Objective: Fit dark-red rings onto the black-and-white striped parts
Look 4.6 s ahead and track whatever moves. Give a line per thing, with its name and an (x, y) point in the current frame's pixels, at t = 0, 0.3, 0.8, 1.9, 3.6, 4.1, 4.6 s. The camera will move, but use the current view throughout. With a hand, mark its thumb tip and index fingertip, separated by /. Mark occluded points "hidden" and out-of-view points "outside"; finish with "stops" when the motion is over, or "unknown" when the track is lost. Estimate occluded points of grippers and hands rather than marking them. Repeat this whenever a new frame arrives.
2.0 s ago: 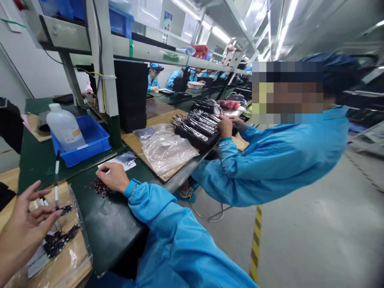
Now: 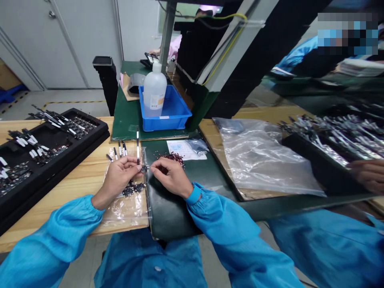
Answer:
black-and-white striped part: (138, 150) (138, 150) (140, 150) (130, 151) (129, 168) (117, 144) (36, 140)
right hand: (152, 168)/(151, 171) (153, 168)/(152, 172) (153, 169)/(152, 173) (156, 167)/(154, 158) (146, 169)/(149, 162) (158, 164)/(157, 157) (158, 164)/(155, 163)

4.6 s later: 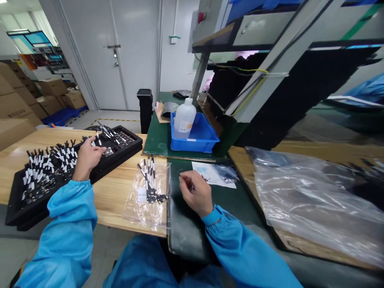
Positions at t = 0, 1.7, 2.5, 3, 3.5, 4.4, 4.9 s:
right hand: (183, 178)/(180, 177) (190, 184)/(185, 183) (190, 178)/(189, 179) (192, 174)/(190, 177) (190, 177)/(189, 179) (180, 180)/(178, 184) (179, 182)/(177, 185)

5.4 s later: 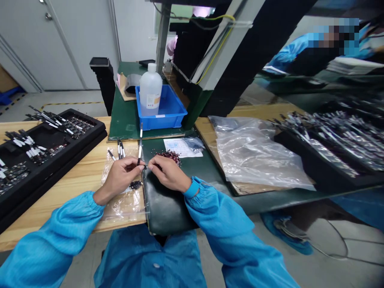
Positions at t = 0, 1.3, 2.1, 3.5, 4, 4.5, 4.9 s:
black-and-white striped part: (140, 150) (137, 149) (136, 151) (137, 152) (135, 154) (133, 153) (131, 152)
right hand: (151, 166)/(151, 170) (152, 165)/(152, 169) (151, 164)/(152, 169) (151, 164)/(151, 168) (149, 166)/(149, 169) (147, 165)/(149, 162) (153, 161)/(152, 156)

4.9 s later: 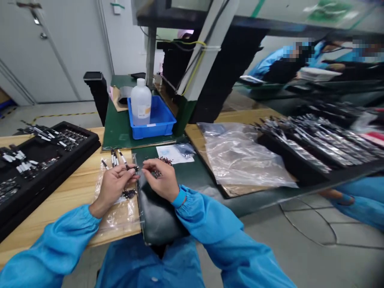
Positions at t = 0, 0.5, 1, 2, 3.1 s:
black-and-white striped part: (124, 161) (120, 163) (120, 168) (19, 160) hidden
left hand: (138, 169)/(136, 166) (139, 175)/(139, 168) (137, 181)/(137, 178) (35, 160)/(15, 150) (118, 195)/(122, 192)
right hand: (146, 169)/(145, 164) (143, 170)/(145, 161) (140, 172)/(142, 161) (148, 166)/(146, 163) (163, 154)/(159, 154)

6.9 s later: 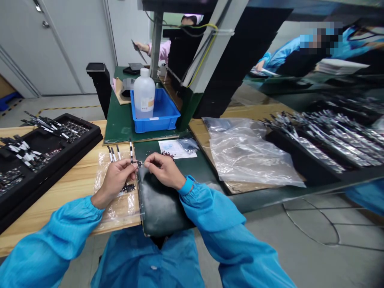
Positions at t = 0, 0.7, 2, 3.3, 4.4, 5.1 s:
black-and-white striped part: (132, 152) (132, 153) (138, 154) (141, 157) (138, 157) (131, 158)
left hand: (139, 164)/(138, 169) (139, 165)/(139, 166) (143, 168)/(139, 172) (144, 171)/(140, 175) (144, 171)/(143, 173) (141, 165)/(141, 163)
right hand: (146, 164)/(146, 166) (146, 165)/(147, 167) (146, 172)/(147, 173) (148, 175)/(148, 177) (148, 171)/(150, 173) (148, 165)/(146, 160)

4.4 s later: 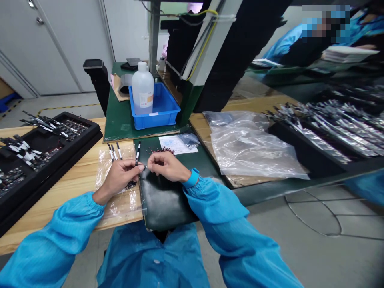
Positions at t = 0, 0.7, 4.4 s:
left hand: (144, 167)/(144, 169) (142, 161)/(141, 159) (138, 162)/(139, 161)
right hand: (149, 167)/(151, 169) (149, 161)/(146, 156) (145, 165)/(148, 168)

